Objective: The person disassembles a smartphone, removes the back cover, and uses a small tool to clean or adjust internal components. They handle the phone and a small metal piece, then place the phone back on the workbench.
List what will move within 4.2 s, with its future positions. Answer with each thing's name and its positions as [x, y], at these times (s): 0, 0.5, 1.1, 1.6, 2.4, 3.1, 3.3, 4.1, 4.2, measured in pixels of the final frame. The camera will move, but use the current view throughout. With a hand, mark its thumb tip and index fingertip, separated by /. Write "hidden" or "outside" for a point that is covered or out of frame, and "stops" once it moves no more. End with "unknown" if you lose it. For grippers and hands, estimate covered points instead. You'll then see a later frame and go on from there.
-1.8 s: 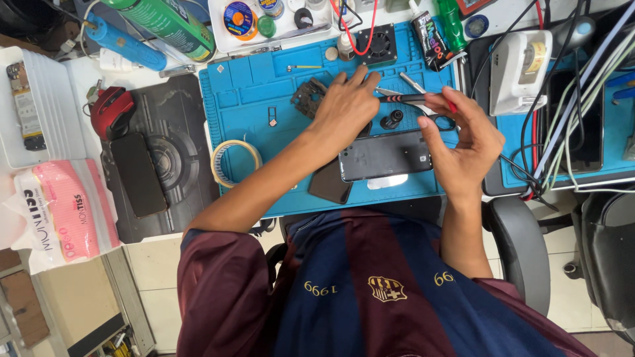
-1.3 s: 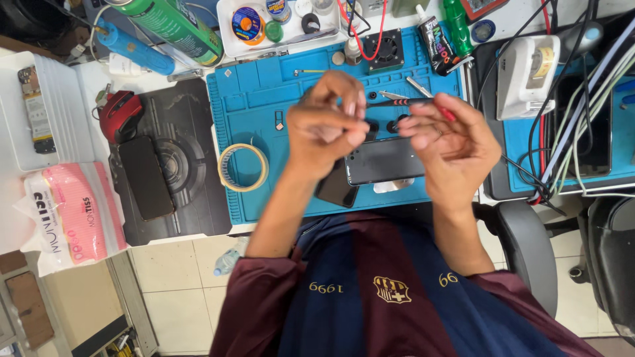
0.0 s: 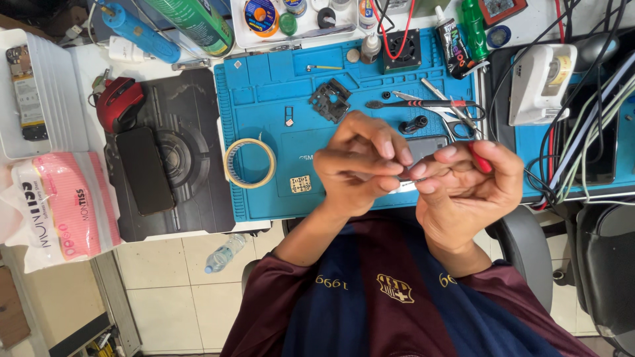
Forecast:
thin red-handled tool: [480, 161] [490, 156] [464, 156] [450, 178] [445, 177] [440, 176] stops
small thin metal piece: [407, 174] [407, 162] [389, 142] [390, 147] [395, 140] stops
left hand: [399, 188]/[399, 172] [404, 173]/[399, 161] [385, 150]/[374, 146] [385, 158]/[376, 150] [389, 149]/[385, 145] [388, 149]/[385, 143] [388, 149]/[383, 145] stops
right hand: [426, 181]/[478, 147] [431, 167]/[493, 140] [462, 175]/[471, 149] [450, 189]/[456, 170] [442, 182]/[451, 166] [435, 179]/[447, 166] stops

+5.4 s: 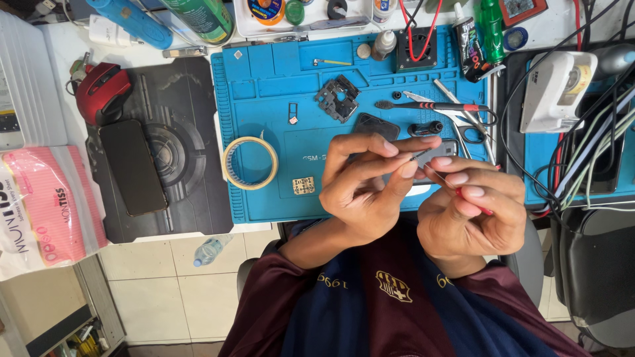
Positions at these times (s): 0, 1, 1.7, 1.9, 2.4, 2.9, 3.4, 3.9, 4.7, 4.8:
thin red-handled tool: [466, 196] [471, 192] [480, 191] [476, 189] [467, 195] [466, 195] [467, 193] [471, 192] stops
left hand: [411, 163]/[403, 163] [407, 163]/[402, 161] [405, 157]/[400, 151] [403, 157]/[400, 148] [400, 157]/[399, 151] [401, 158]/[398, 152] [401, 158]/[398, 149] [401, 158]/[398, 151] [403, 159]/[395, 155] [402, 159]/[393, 155]
right hand: [460, 202]/[473, 184] [467, 196]/[480, 180] [485, 195]/[490, 176] [477, 194]/[485, 175] [457, 185]/[472, 177] [455, 186]/[470, 178] [457, 186]/[472, 179] [465, 188]/[478, 178] [470, 193]/[481, 174] [470, 194]/[482, 173]

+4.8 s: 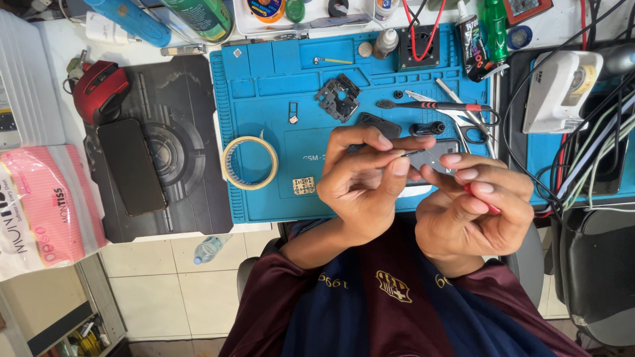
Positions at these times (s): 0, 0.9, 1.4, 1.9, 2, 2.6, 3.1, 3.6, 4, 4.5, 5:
thin red-handled tool: [475, 193] [469, 193] [469, 192] [469, 192] [469, 192] [468, 192] [470, 190] [486, 186] [490, 184] [491, 185] [520, 143]
small thin metal piece: [412, 153] [412, 150] [412, 149] [412, 149] [412, 150] [411, 149] [411, 149] [410, 152] [413, 147] [413, 145] [371, 114]
left hand: [403, 161]/[395, 156] [405, 160]/[399, 153] [404, 159]/[398, 152] [404, 160]/[397, 153] [404, 160]/[397, 153] [404, 161]/[397, 154] [403, 161]/[394, 154] [403, 160]/[394, 156] [403, 156]/[394, 150] [403, 153]/[399, 147] [375, 123]/[376, 118]
right hand: [473, 197]/[485, 176] [462, 192]/[477, 179] [463, 190]/[475, 177] [462, 190]/[477, 177] [462, 191]/[476, 178] [463, 191]/[476, 178] [466, 191]/[479, 177] [488, 189]/[493, 170] [492, 189]/[498, 171] [494, 190]/[496, 171] [523, 145]/[540, 141]

